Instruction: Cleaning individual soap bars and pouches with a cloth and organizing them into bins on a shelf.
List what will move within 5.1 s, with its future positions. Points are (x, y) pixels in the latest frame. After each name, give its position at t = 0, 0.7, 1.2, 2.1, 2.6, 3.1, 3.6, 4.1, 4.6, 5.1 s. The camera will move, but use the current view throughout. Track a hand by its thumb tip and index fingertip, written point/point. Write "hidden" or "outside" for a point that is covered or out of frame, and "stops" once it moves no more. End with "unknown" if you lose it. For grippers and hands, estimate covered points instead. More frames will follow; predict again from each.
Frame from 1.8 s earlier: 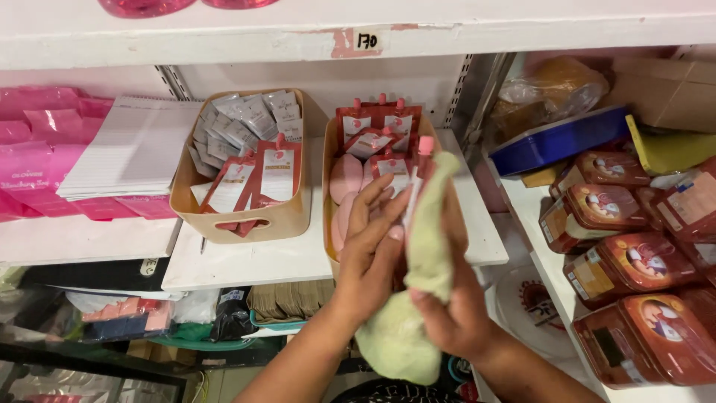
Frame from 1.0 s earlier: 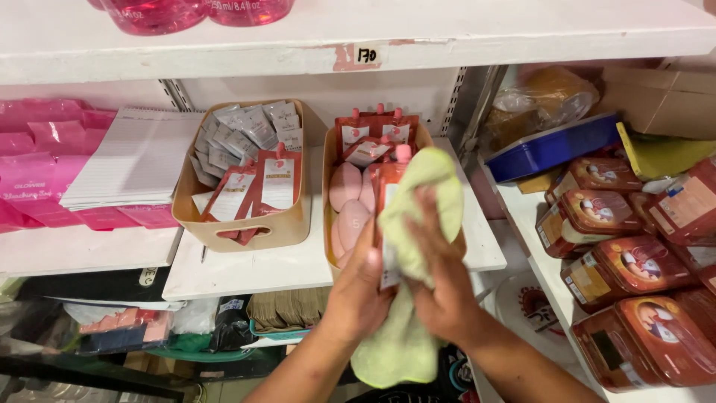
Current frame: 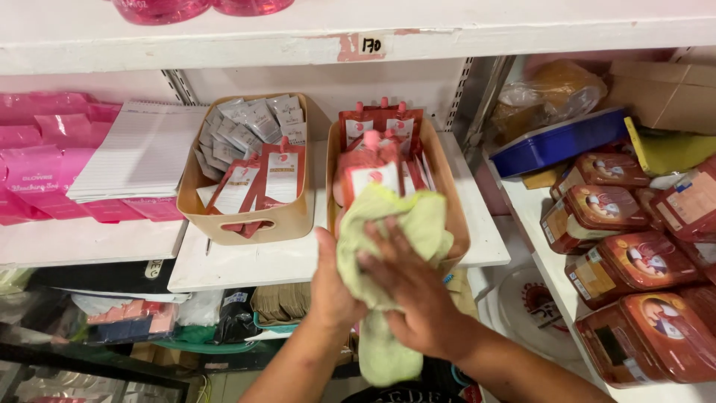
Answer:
light green cloth: (392, 263) (396, 295) (388, 290) (425, 267) (443, 256) (421, 248) (414, 258) (422, 291) (407, 269) (394, 265)
red spout pouch with white label: (373, 190) (391, 214) (231, 155) (228, 193) stops
red spout pouch with white label: (370, 149) (370, 149) (370, 149) (379, 147) (388, 143) (381, 240) (387, 219) (385, 183) (395, 211) (375, 193)
left hand: (315, 232)/(366, 206) (364, 233)/(375, 198) (215, 162)/(208, 152) (363, 150)/(365, 142) (367, 126)/(370, 118) (360, 203)/(396, 186) (349, 206)/(386, 191) (377, 189)/(338, 135) (351, 215)/(390, 195) (326, 199)/(378, 179)
right hand: (386, 298)/(363, 250) (399, 250)/(405, 209) (383, 261)/(387, 217) (433, 223)/(442, 186) (463, 214)/(471, 180) (396, 228)/(396, 174) (394, 258)/(392, 200) (432, 235)/(451, 193) (382, 280)/(375, 227) (370, 292)/(363, 239)

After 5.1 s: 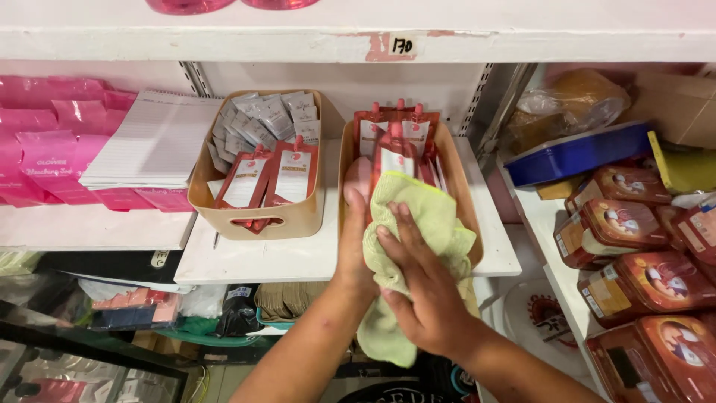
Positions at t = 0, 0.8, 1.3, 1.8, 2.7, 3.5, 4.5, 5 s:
light green cloth: (412, 257) (407, 281) (437, 260) (443, 253) (427, 252) (418, 245) (431, 265) (428, 271)
red spout pouch with white label: (395, 185) (312, 154) (283, 168) stops
red spout pouch with white label: (412, 178) (412, 178) (412, 178) (417, 172) (442, 158) (423, 161) (415, 174) (406, 175)
left hand: (344, 189)/(397, 171) (292, 153)/(317, 134) (321, 156)/(287, 125) (415, 205)/(410, 193) (397, 201)/(406, 178) (361, 184)/(398, 153) (379, 190)/(423, 165) (402, 207)/(408, 169)
right hand: (385, 283)/(382, 229) (412, 238)/(408, 213) (460, 208)/(458, 182) (472, 206)/(483, 175) (407, 238)/(416, 182) (403, 232)/(407, 178) (416, 223)/(443, 160) (413, 206)/(433, 149)

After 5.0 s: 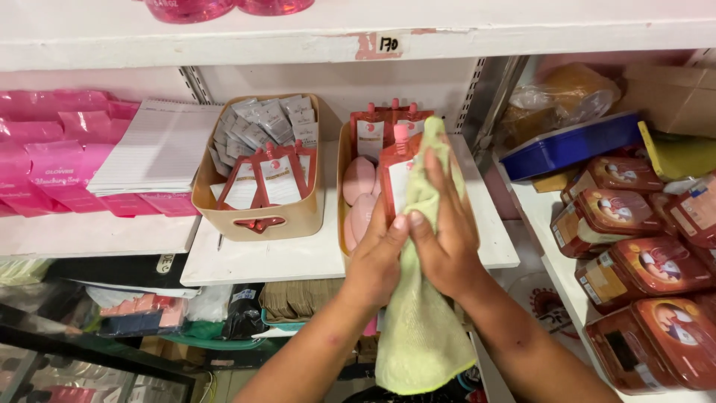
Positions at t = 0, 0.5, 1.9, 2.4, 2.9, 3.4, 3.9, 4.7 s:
light green cloth: (425, 274) (415, 286) (433, 270) (436, 279) (457, 234) (424, 252) (416, 264) (434, 264)
red spout pouch with white label: (401, 181) (328, 166) (243, 181) stops
red spout pouch with white label: (369, 137) (369, 137) (384, 124) (401, 199) (393, 215) (395, 201) (385, 186) (407, 229)
left hand: (399, 212)/(403, 175) (323, 173)/(328, 142) (372, 114)/(374, 111) (378, 156)/(397, 153) (347, 180)/(403, 168) (359, 202)/(406, 172) (382, 182)/(386, 138) (398, 201)/(421, 171)
right hand: (409, 211)/(426, 156) (402, 228)/(410, 190) (447, 208)/(447, 180) (435, 209)/(444, 175) (482, 181)/(495, 140) (395, 223)/(407, 159) (402, 240)/(418, 187) (418, 200)/(428, 150)

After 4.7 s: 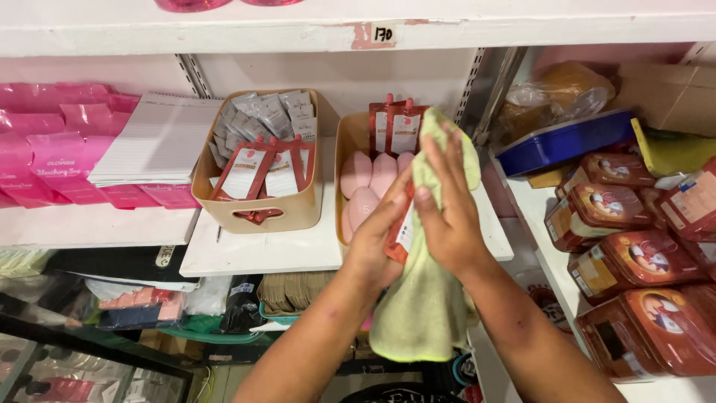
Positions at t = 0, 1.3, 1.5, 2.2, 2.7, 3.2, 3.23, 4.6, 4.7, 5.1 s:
light green cloth: (431, 252) (393, 261) (422, 258) (432, 252) (436, 247) (430, 269) (432, 270) (410, 266) (407, 258) (421, 221)
red spout pouch with white label: (405, 218) (285, 128) (229, 127) (242, 174) stops
red spout pouch with white label: (383, 129) (383, 129) (383, 129) (391, 118) (382, 93) (404, 175) (402, 177) (391, 168) stops
left hand: (397, 191)/(419, 163) (294, 149)/(261, 110) (257, 148)/(221, 103) (387, 129)/(379, 94) (356, 88)/(351, 70) (417, 188)/(423, 162) (410, 186)/(418, 159) (378, 169)/(341, 127) (383, 182)/(355, 133) (377, 182)/(408, 165)
right hand: (416, 190)/(426, 141) (405, 201)/(400, 171) (453, 183)/(444, 158) (429, 200)/(431, 170) (447, 191)/(450, 159) (442, 191)/(453, 160) (448, 189)/(460, 157) (416, 205)/(436, 165) (412, 217)/(432, 174) (377, 227)/(402, 150)

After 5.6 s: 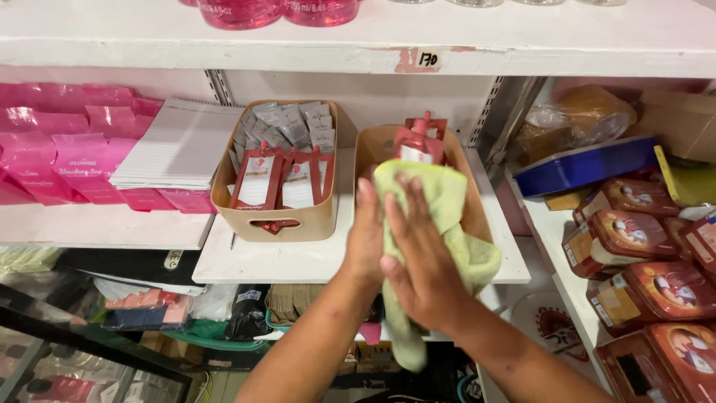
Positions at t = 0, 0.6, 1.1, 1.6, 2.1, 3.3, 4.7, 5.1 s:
light green cloth: (431, 246) (421, 270) (450, 254) (457, 264) (456, 262) (446, 277) (434, 244) (447, 238)
red spout pouch with white label: (416, 168) (355, 155) (316, 163) (316, 163) (316, 163) (316, 163) (316, 163) hidden
red spout pouch with white label: (451, 175) (451, 175) (450, 178) (450, 180) (441, 165) (444, 173) (328, 144) (309, 159)
left hand: (360, 183)/(411, 166) (334, 158)/(341, 132) (363, 149)/(338, 124) (440, 184)/(437, 182) (431, 162)/(423, 162) (436, 191)/(435, 153) (330, 149)/(319, 118) (350, 145)/(315, 118)
right hand: (386, 255)/(395, 194) (414, 219)/(418, 178) (476, 200)/(475, 171) (460, 225)/(459, 200) (475, 212)/(473, 189) (463, 174)/(478, 139) (430, 216)/(433, 172) (456, 209)/(459, 166)

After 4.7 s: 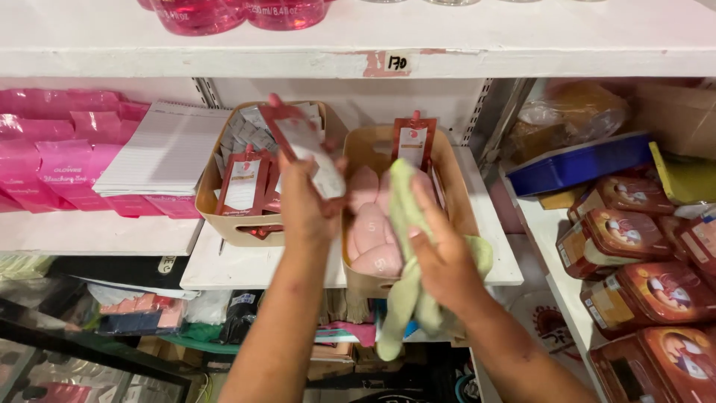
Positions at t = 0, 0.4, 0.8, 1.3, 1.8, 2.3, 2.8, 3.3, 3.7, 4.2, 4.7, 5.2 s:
light green cloth: (416, 260) (431, 252) (433, 253) (445, 244) (440, 282) (442, 246) (429, 297) (419, 265) (433, 285) (416, 282) (442, 283) (441, 286)
red spout pouch with white label: (307, 154) (292, 169) (286, 181) (286, 181) (286, 181) (286, 181) (286, 181) (286, 181) (286, 181) (286, 181) hidden hidden
red spout pouch with white label: (413, 144) (413, 144) (418, 142) (419, 139) (444, 186) (402, 164) (405, 186) (387, 185) (407, 212) (316, 171) (298, 176) (293, 181)
left hand: (309, 161)/(299, 127) (335, 153)/(299, 125) (412, 149)/(399, 110) (410, 129)/(408, 123) (429, 210)/(429, 175) (351, 192)/(403, 172) (392, 210)/(403, 172) (357, 188)/(392, 185) (403, 218)/(408, 171) (312, 164)/(304, 118) (326, 162)/(290, 134) (448, 207)/(453, 199)
right hand: (412, 230)/(415, 184) (439, 222)/(443, 177) (441, 222)/(460, 173) (463, 213)/(507, 167) (454, 210)/(469, 173) (378, 275)/(391, 203) (421, 211)/(445, 161) (371, 285)/(378, 224) (411, 227)/(434, 165) (432, 232)/(456, 180) (432, 249)/(441, 206) (422, 266)/(434, 233)

